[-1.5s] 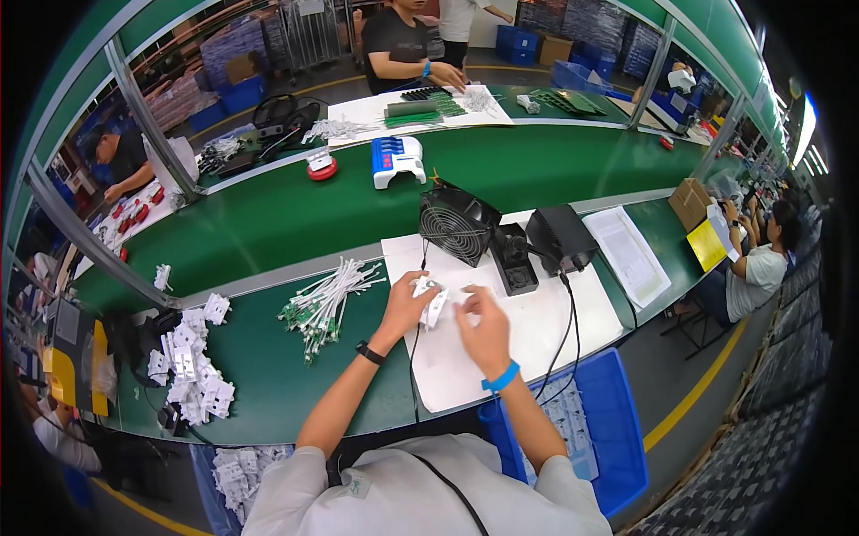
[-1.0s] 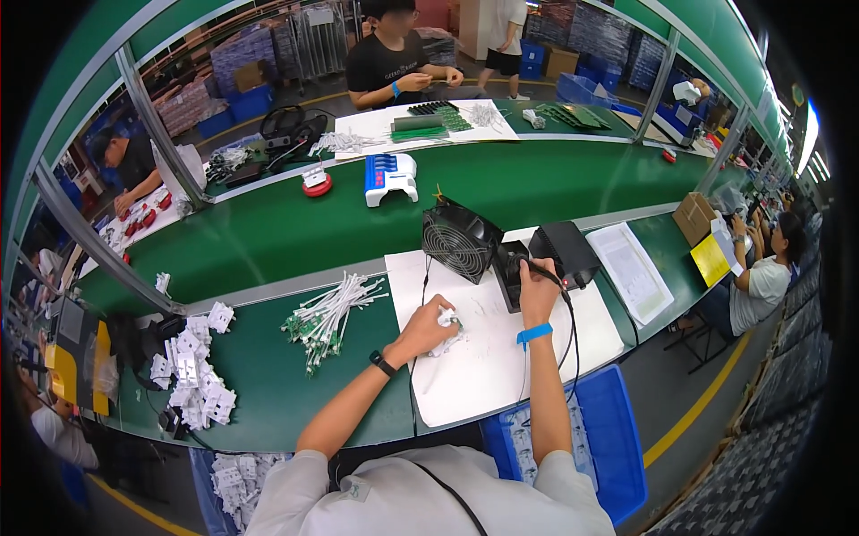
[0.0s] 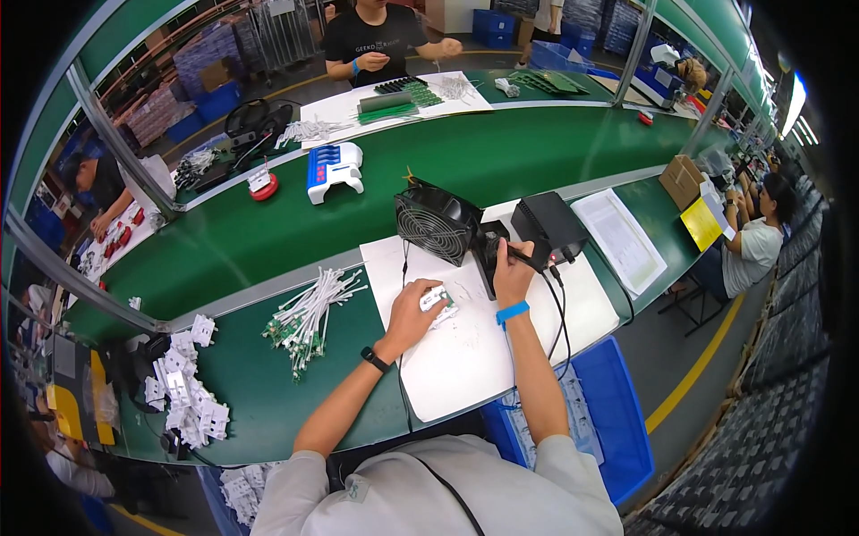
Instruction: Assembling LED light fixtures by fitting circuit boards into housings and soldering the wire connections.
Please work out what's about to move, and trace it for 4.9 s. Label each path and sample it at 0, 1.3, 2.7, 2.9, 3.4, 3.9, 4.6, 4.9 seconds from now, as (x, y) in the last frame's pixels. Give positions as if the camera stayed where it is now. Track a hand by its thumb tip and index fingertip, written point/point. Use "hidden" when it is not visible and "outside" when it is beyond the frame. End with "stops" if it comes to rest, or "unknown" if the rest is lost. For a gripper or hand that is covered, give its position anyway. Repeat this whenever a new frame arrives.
black soldering iron: (519, 256) (495, 287) (494, 292) (489, 294) (487, 294) (496, 292) (487, 298) (474, 299)
white plastic housing with circuit board: (438, 306) (426, 305) (418, 303) (416, 303) (417, 302) (421, 301) (435, 301) (431, 302)
left hand: (445, 302)/(437, 283) (426, 322)/(427, 296) (416, 320)/(424, 297) (413, 319)/(426, 298) (413, 319)/(426, 297) (420, 317)/(424, 297) (440, 324)/(432, 302) (439, 323)/(429, 305)
right hand: (501, 241)/(508, 247) (490, 277)/(493, 285) (489, 283)/(493, 294) (477, 287)/(483, 296) (477, 286)/(484, 297) (489, 283)/(490, 287) (482, 289)/(487, 291) (465, 295)/(473, 296)

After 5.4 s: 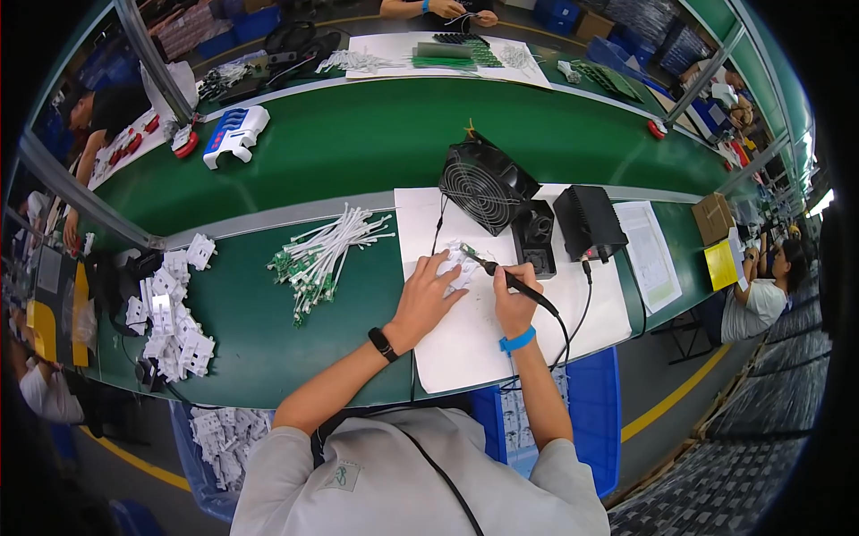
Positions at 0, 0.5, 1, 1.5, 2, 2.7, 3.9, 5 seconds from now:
black soldering iron: (506, 276) (514, 279) (515, 281) (514, 281) (593, 267) (557, 235) (555, 247) (555, 247)
white plastic housing with circuit board: (459, 265) (457, 263) (458, 262) (456, 261) (451, 259) (430, 274) (119, 264) (119, 264)
left hand: (460, 291)/(455, 269) (461, 291)/(456, 268) (460, 289)/(456, 269) (460, 289)/(456, 269) (460, 288)/(456, 269) (460, 288)/(460, 269) (235, 237)/(216, 225) (248, 231)/(291, 264)
right hand: (495, 268)/(504, 272) (504, 272)/(513, 276) (507, 273)/(516, 277) (508, 274)/(516, 278) (587, 249)/(589, 257) (541, 236)/(562, 225) (392, 302)/(390, 288) (267, 273)/(265, 265)

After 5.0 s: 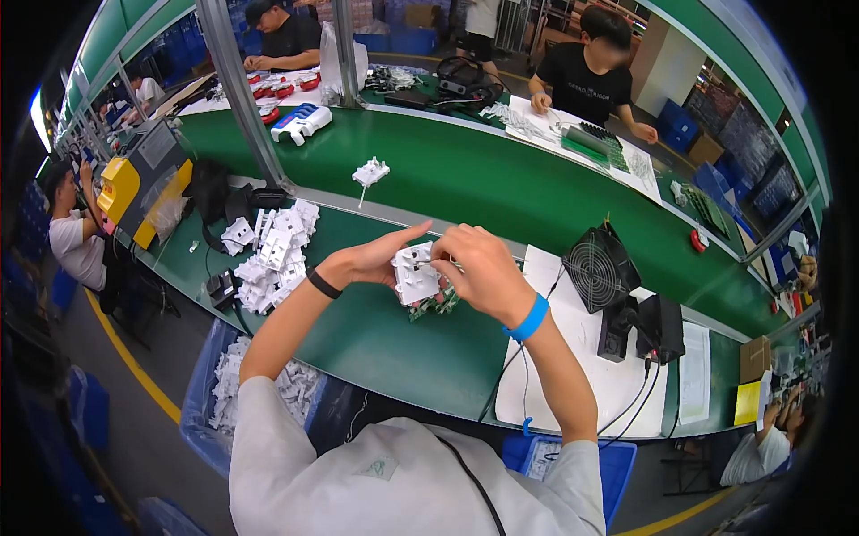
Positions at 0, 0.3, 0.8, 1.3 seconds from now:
white plastic housing: (416, 273) (422, 286) (421, 303) (415, 316)
small green circuit board with white wire: hidden hidden (442, 285) (444, 316)
left hand: (425, 222)/(441, 266) (439, 231)/(445, 284) (448, 242)/(445, 296) (455, 260)/(443, 309)
right hand: (438, 262)/(442, 255) (447, 270)/(451, 266) (439, 287)/(445, 280) (442, 304)/(441, 304)

